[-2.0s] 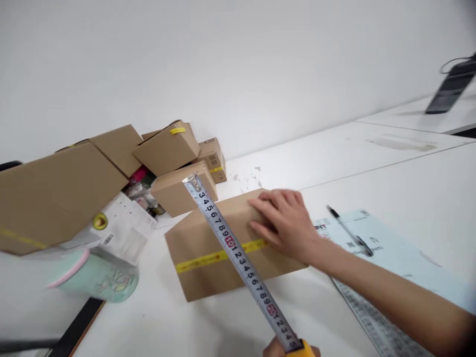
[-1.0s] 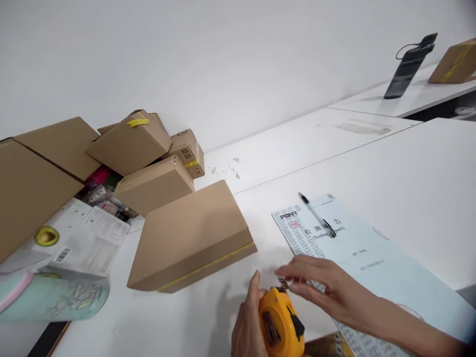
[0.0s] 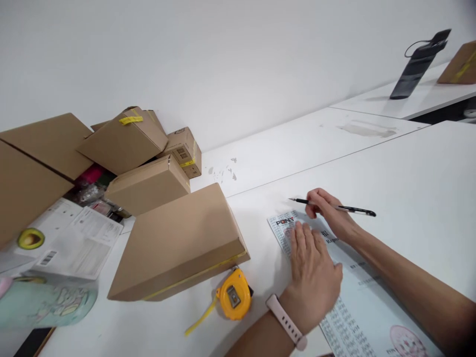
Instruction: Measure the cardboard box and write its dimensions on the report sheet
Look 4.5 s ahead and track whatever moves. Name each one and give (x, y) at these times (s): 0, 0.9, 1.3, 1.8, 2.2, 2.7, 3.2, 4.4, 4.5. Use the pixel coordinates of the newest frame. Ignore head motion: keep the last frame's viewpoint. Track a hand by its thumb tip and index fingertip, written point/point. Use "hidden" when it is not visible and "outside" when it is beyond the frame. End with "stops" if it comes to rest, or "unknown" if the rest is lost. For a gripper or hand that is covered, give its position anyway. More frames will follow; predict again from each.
black and clear pen: (333, 206) (325, 200) stops
left hand: (345, 264)/(315, 232) (336, 255)/(307, 227) unknown
right hand: (308, 192)/(305, 201) (297, 210)/(305, 215) stops

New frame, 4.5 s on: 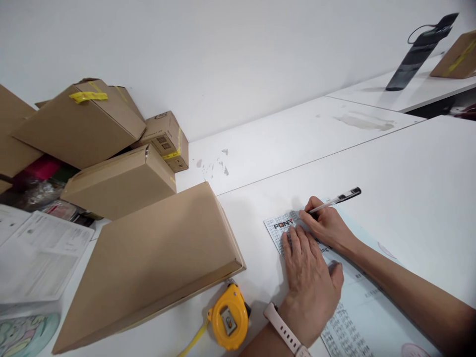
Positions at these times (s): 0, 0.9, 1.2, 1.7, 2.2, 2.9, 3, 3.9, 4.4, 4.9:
yellow tape measure: (229, 318) (229, 318) (229, 318) (229, 318) (229, 318) (229, 318) (229, 318) outside outside (15, 311)
black and clear pen: (332, 202) (334, 201) (332, 201) (331, 201) (331, 200) (315, 229) (310, 231) (306, 248) stops
left hand: (340, 261)/(307, 230) (340, 261)/(308, 231) (340, 261)/(308, 232) (341, 262)/(308, 231) (341, 263)/(307, 231) (354, 275)/(318, 239) (363, 300)/(331, 262) outside outside/(5, 308) (26, 285)/(57, 268)
right hand: (299, 212)/(308, 217) (301, 211)/(309, 216) (301, 212)/(309, 216) (302, 212)/(309, 215) (302, 212)/(310, 215) (307, 211)/(291, 206) (307, 212)/(290, 203) (238, 351)/outside (215, 196)/(240, 210) (195, 211)/(217, 222)

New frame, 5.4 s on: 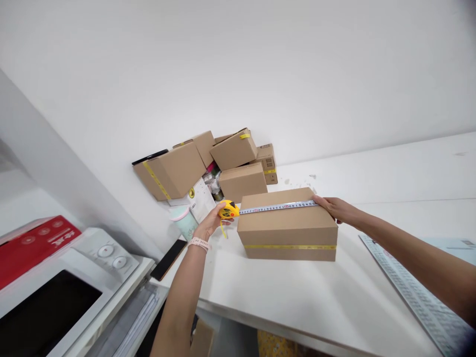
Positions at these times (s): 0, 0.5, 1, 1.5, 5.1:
yellow tape measure: (228, 210) (256, 255) (307, 267) (317, 273) hidden
left hand: (229, 205)/(232, 205) (259, 248)/(265, 237) (305, 245)/(312, 251) (313, 252)/(321, 257) unknown
right hand: (308, 196)/(318, 213) (301, 175)/(313, 186) (279, 185)/(290, 190) (280, 190)/(291, 192) (361, 235)/(336, 220)

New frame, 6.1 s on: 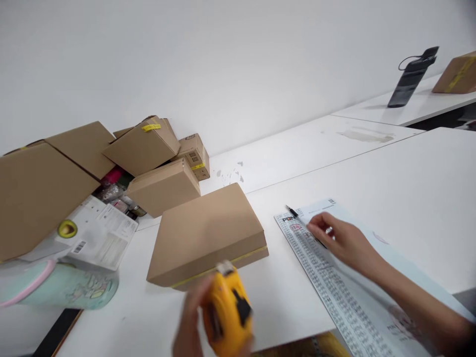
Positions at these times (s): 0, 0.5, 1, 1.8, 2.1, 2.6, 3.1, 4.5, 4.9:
yellow tape measure: (225, 273) (193, 230) (189, 234) stops
black and clear pen: (306, 226) (308, 218) (333, 203) (332, 199) stops
right hand: (306, 230)/(309, 236) (302, 207)/(293, 209) (317, 191)/(306, 198) (302, 208)/(313, 214) stops

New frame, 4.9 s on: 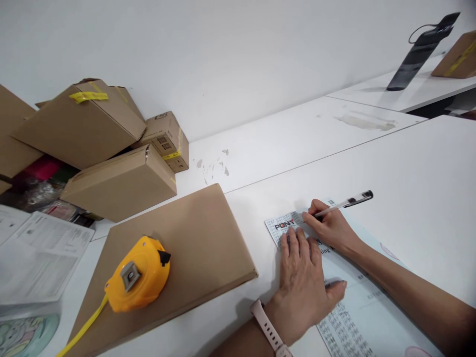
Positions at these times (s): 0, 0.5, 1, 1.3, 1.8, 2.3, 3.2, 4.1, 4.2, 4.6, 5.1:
black and clear pen: (341, 205) (341, 203) (337, 205) (337, 204) (337, 203) (338, 204) (338, 203) (340, 202) (338, 202) (330, 227) (302, 234)
right hand: (300, 213)/(313, 220) (302, 213)/(312, 218) (303, 215)/(313, 221) (303, 214)/(313, 221) (303, 215)/(313, 221) (304, 214)/(312, 220) (304, 214)/(313, 220) (305, 214)/(314, 220) (305, 214)/(314, 219) (315, 214)/(301, 210) (319, 208)/(307, 196)

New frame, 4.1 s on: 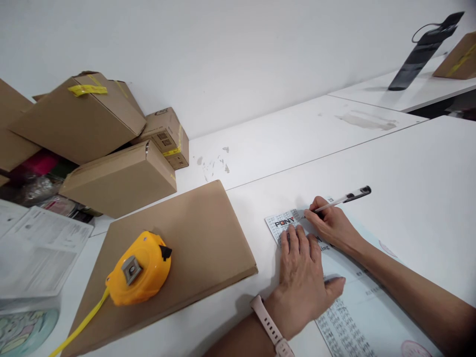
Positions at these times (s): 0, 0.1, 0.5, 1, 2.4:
yellow tape measure: (139, 269) (139, 269) (139, 269) (139, 269) outside
black and clear pen: (340, 200) (338, 200) (330, 225) (302, 232) (302, 232)
left hand: (349, 277)/(312, 234) (349, 277)/(312, 234) (349, 278)/(312, 234) (196, 325)/(164, 313) outside/(49, 279)
right hand: (305, 212)/(314, 217) (305, 211)/(314, 216) (315, 211)/(302, 207) (320, 206)/(307, 194) (220, 205)/(240, 221)

